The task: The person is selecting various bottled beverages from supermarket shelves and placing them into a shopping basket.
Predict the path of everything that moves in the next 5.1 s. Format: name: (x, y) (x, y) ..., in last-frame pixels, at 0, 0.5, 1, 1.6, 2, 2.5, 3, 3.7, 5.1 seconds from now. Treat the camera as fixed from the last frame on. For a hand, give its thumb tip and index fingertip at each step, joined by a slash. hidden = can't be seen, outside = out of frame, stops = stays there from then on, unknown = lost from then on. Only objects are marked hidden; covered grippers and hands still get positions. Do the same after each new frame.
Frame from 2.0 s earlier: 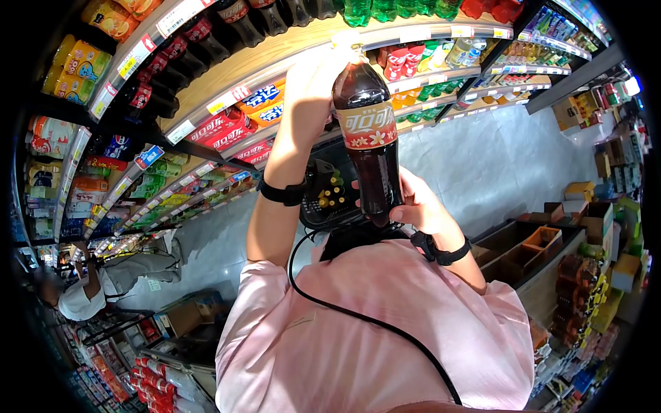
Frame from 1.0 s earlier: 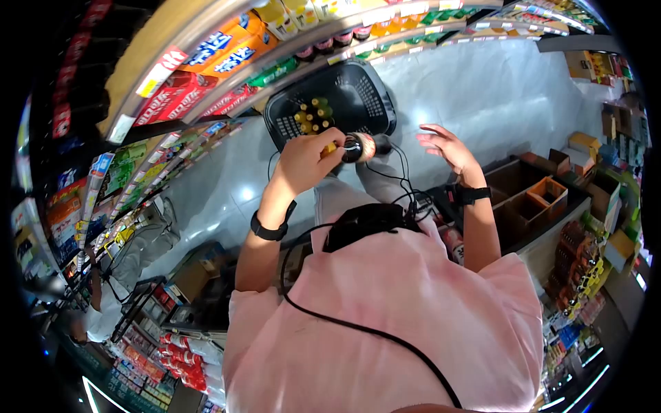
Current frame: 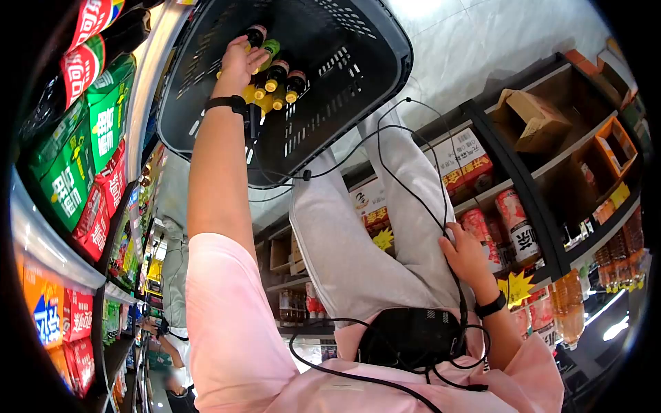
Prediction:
left hand: (248, 39)/(248, 34) (243, 36)/(237, 36) (255, 244)/(262, 241) unknown
right hand: (444, 238)/(450, 223) (430, 238)/(441, 227) (458, 257)/(452, 245) (456, 307)/(455, 292) (464, 294)/(465, 275) (467, 285)/(465, 267) (466, 279)/(462, 262) unknown

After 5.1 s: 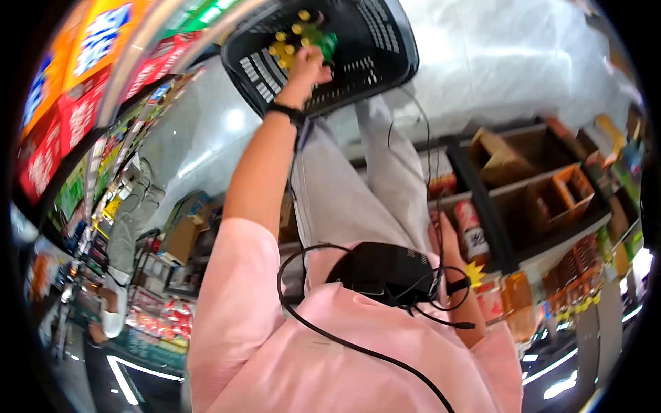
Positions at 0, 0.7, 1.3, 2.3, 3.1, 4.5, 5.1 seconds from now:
green Sprite bottle with yellow cap: (322, 44) (321, 28) (324, 29) (321, 38) stops
green Sprite bottle with yellow cap: hidden hidden hidden hidden hidden (413, 283) (294, 110)
left hand: (323, 52)/(320, 48) (332, 23)/(328, 25) (327, 23)/(320, 22) unknown
right hand: (438, 215)/(433, 214) (426, 217)/(429, 208) (420, 216)/(424, 207) (445, 205)/(444, 196) (448, 195)/(446, 187) outside (456, 206)/(458, 194)

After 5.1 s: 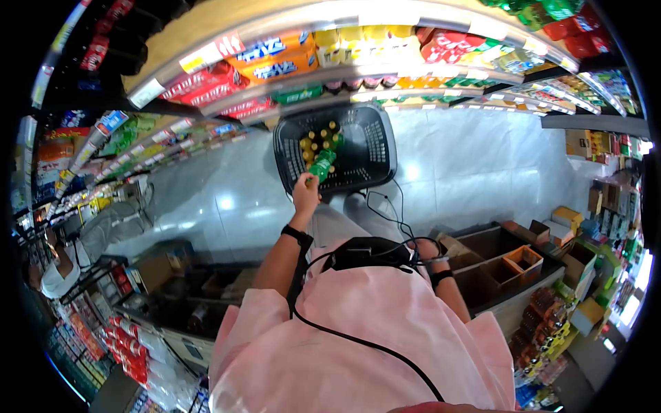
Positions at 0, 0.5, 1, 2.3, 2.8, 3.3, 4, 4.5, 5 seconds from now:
green Sprite bottle with yellow cap: (322, 165) (315, 187) (338, 168) (336, 153) stops
left hand: (321, 177)/(319, 178) (326, 192)/(321, 192) (340, 176)/(339, 171) (344, 152)/(341, 147) (274, 200)/(274, 203) unknown
right hand: (414, 238)/(415, 233) (403, 250)/(406, 252) (398, 255)/(402, 254) (381, 246)/(387, 239) (382, 236)/(386, 235) (470, 105)/(472, 94) outside outside outside

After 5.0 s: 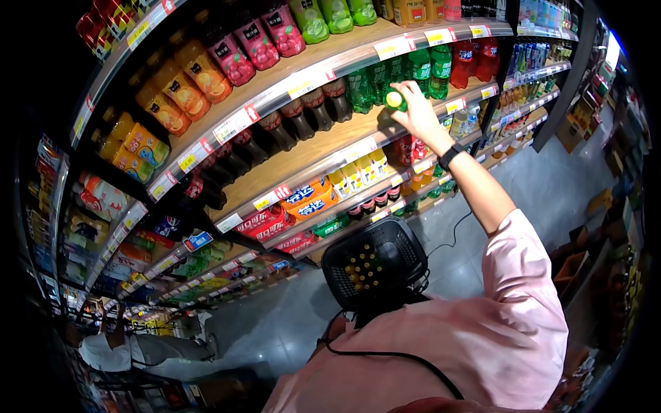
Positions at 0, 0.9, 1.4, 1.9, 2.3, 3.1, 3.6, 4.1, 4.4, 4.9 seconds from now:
green Sprite bottle with yellow cap: (398, 102) (414, 269) (377, 280) (384, 261) (384, 271) (384, 276) stops
green Sprite bottle with yellow cap: (419, 73) (419, 73) (419, 73) (419, 73) (419, 73) (419, 73) (419, 73) (420, 77) (416, 77) (409, 132)
right hand: (390, 108)/(393, 82) (417, 255)/(410, 246) (435, 307)/(435, 308) (434, 308)/(436, 305) (433, 312)/(437, 309) (429, 296)/(433, 293) (428, 189)/(428, 193) (413, 58)/(429, 53) (409, 70)/(425, 54) (404, 149)/(416, 112)

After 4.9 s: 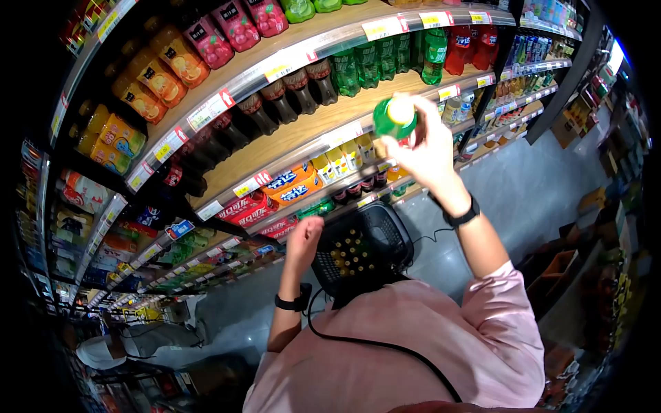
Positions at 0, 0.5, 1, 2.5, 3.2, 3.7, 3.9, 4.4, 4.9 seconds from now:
green Sprite bottle with yellow cap: (396, 118) (367, 210) (371, 199) (371, 215) (366, 224) stops
green Sprite bottle with yellow cap: (434, 55) (434, 55) (434, 55) (434, 55) (434, 55) (434, 55) (434, 55) (432, 44) (410, 85)
left hand: (319, 224)/(320, 221) (359, 174)/(361, 170) (346, 139)/(361, 144) (372, 217)/(370, 214) (366, 222)/(362, 228) (328, 285)/(327, 292) (323, 291)/(326, 298) (329, 300)/(333, 305) (313, 261)/(315, 258)
right hand: (387, 138)/(402, 97) (369, 229)/(376, 189) (387, 245)/(380, 208) (423, 300)/(427, 297) (422, 299)/(425, 297) (421, 246)/(425, 250) (440, 114)/(445, 114) (422, 55)/(440, 45) (412, 101)/(418, 73)

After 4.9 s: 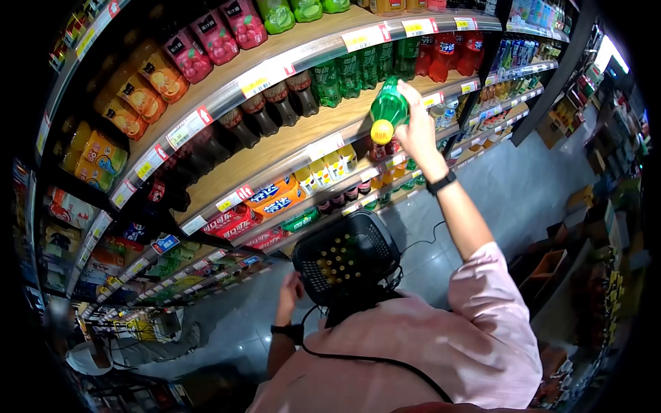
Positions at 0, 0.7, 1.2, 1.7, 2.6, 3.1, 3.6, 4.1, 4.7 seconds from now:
green Sprite bottle with yellow cap: (389, 107) (359, 226) (357, 228) (366, 238) (352, 245) (359, 235) (357, 244) (355, 252) (355, 252)
left hand: (298, 276)/(300, 272) (333, 169)/(349, 178) (323, 160)/(348, 165) (337, 200)/(337, 200) (359, 251)/(357, 249) (362, 236)/(358, 235) (351, 246)/(348, 242) (300, 335)/(300, 332) (266, 318)/(267, 318)
right hand: (394, 115)/(401, 86) (375, 259)/(372, 217) (381, 283)/(368, 234) (399, 276)/(381, 238) (416, 321)/(417, 316) (414, 328)/(416, 322) (413, 322)/(416, 315) (383, 306)/(393, 305) (351, 321)/(357, 319)

